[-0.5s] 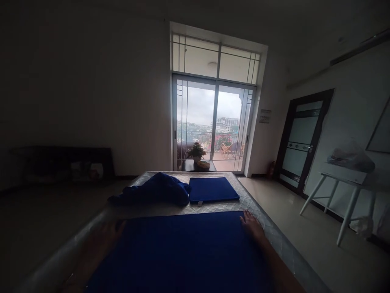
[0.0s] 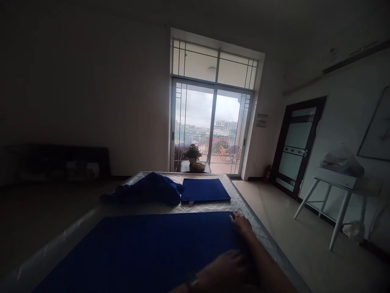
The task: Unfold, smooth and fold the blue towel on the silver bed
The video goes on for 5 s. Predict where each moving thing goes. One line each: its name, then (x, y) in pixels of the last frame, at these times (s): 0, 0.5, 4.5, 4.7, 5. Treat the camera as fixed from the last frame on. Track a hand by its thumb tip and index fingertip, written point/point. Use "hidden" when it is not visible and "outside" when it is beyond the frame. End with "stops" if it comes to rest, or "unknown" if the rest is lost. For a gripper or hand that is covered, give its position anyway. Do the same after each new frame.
blue towel: (160, 247) (162, 247) outside outside hidden
right hand: (231, 215)/(233, 211) (239, 212)/(235, 213) (274, 269)/(272, 249) (300, 291)/(296, 270) outside

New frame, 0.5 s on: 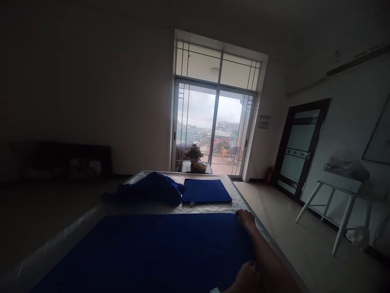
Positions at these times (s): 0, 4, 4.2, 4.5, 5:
blue towel: (161, 248) outside outside hidden hidden
right hand: (240, 214)/(236, 216) (283, 277)/(278, 255) outside/(305, 279) outside outside

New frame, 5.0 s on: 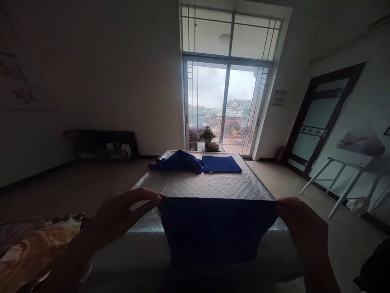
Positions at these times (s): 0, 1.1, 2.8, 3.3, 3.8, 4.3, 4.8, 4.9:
blue towel: (216, 233) (208, 238) (203, 192) (203, 192) (204, 189) (201, 187) (203, 187) (202, 191)
left hand: (161, 204)/(160, 200) (162, 203)/(166, 200) (177, 209)/(182, 211) (174, 210)/(176, 214) (167, 197)/(167, 196) (175, 153)/(174, 154) (175, 195)/(173, 201) (176, 203)/(174, 209)
right hand: (275, 206)/(277, 202) (260, 206)/(260, 205) (206, 197)/(202, 198) (235, 212)/(231, 214) (241, 203)/(238, 199) (234, 158)/(234, 160) (233, 197)/(230, 199) (232, 205)/(229, 207)

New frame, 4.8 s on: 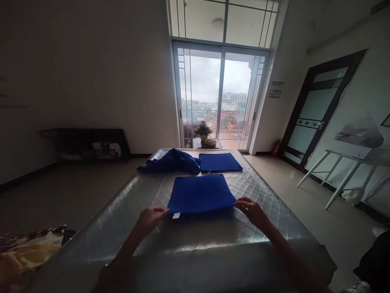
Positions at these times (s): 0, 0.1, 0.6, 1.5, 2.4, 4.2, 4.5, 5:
left hand: (169, 206)/(167, 213) (171, 215)/(169, 221) (166, 223)/(167, 227) (222, 206)/(218, 197) (186, 223)/(173, 206) unknown
right hand: (237, 204)/(234, 206) (236, 212)/(232, 214) (233, 219)/(232, 224) (222, 209)/(224, 199) (218, 197)/(221, 189) (217, 187)/(219, 181) (215, 184)/(218, 178) (216, 184)/(219, 178)

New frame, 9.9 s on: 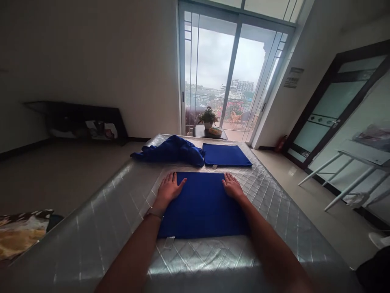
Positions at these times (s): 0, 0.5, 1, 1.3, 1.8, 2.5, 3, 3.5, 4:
left hand: (185, 179)/(174, 174) (184, 179)/(174, 173) (185, 179)/(174, 173) (223, 183)/(218, 175) (217, 187)/(210, 179) (185, 192)/(175, 183) (185, 192)/(174, 183) (235, 216)/(230, 199) (191, 221)/(180, 203)
right hand: (223, 181)/(225, 174) (224, 186)/(227, 178) (224, 186)/(227, 179) (225, 188)/(227, 179) (225, 186)/(227, 179) (228, 189)/(229, 181) (227, 207)/(230, 196) stops

